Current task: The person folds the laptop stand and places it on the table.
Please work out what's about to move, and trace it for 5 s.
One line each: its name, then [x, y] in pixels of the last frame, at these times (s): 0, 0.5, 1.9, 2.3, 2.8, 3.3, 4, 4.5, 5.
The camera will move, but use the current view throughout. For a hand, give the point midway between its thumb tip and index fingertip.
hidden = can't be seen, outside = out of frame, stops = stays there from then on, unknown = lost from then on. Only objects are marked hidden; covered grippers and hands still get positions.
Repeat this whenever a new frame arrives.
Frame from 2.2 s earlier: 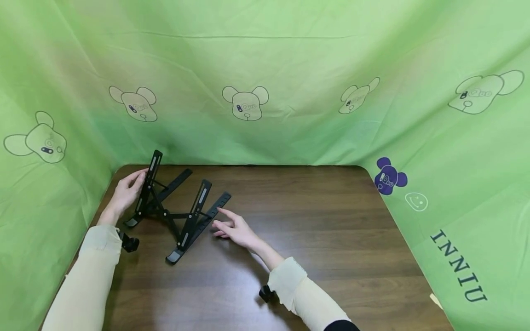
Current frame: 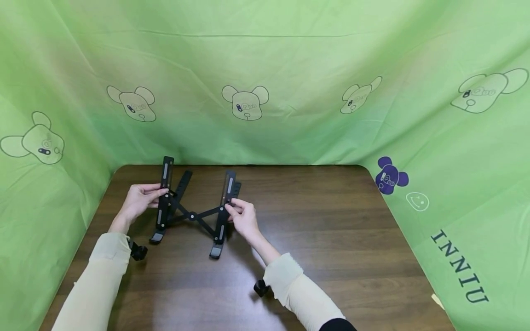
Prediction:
black folding laptop stand: [192, 216] [203, 216] [224, 215] [227, 214] stops
left hand: [180, 188] [188, 192] [208, 193] [210, 193] stops
right hand: [239, 202] [251, 199] [271, 195] stops

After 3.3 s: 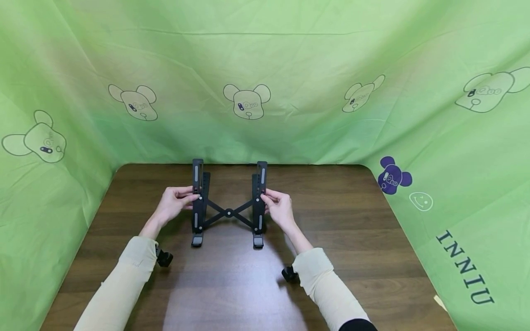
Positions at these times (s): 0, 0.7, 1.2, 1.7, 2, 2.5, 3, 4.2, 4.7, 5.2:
left hand: [211, 192] [212, 192] [212, 191] [214, 192] [214, 192] [215, 192] [217, 192] [219, 192] [221, 193] [226, 194]

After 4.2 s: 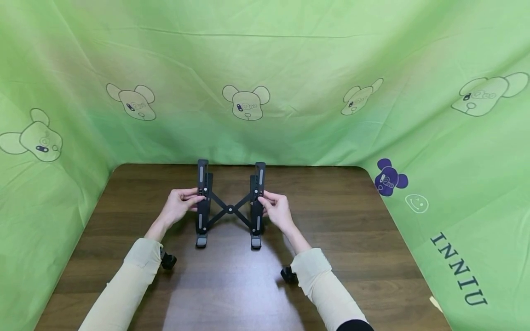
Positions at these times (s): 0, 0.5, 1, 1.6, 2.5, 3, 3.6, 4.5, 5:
black folding laptop stand: [230, 210] [232, 208] [234, 206] [234, 205] [237, 203] [240, 202] [243, 202] [246, 202] [248, 202]
left hand: [217, 193] [220, 194] [224, 194] [224, 194] [230, 194] [235, 194] [242, 195] [248, 195] [252, 195]

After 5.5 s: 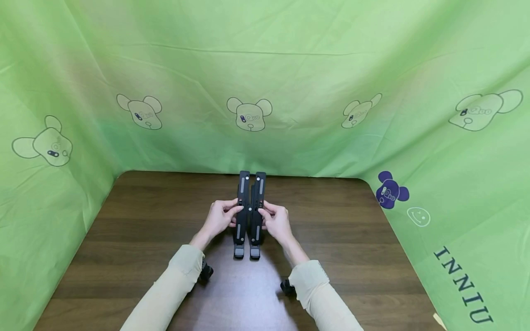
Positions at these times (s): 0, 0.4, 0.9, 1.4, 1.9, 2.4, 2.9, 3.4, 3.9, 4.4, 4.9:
left hand: [256, 203] [258, 204] [260, 204] [261, 204] [261, 204] [258, 210] [256, 228] stops
right hand: [274, 205] [273, 205] [273, 205] [273, 205] [273, 205] [274, 205] [280, 189] [279, 182] stops

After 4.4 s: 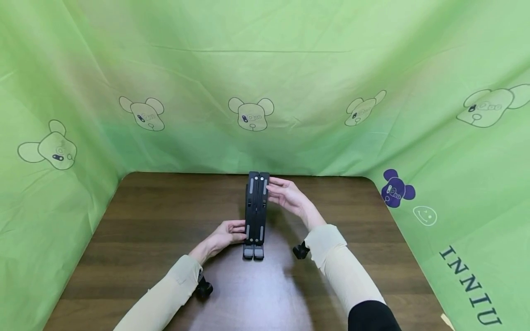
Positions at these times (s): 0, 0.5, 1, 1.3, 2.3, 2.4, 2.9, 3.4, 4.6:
left hand: [261, 230] [262, 229] [263, 227] [263, 227] [260, 224] [259, 223] [257, 220] [255, 217] [257, 216]
right hand: [280, 183] [280, 183] [282, 182] [283, 181] [284, 181] [285, 181] [286, 182] [286, 182] [291, 186]

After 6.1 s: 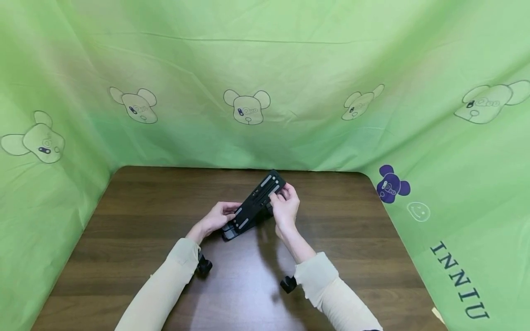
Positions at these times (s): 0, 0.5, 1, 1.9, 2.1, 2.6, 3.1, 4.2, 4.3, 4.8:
left hand: [254, 210] [250, 212] [244, 219] [240, 218] [241, 217] [240, 210] [239, 208] [236, 202] [236, 201] [237, 195]
right hand: [288, 188] [292, 179] [293, 176] [297, 180] [297, 182] [297, 184] [299, 186] [298, 190] stops

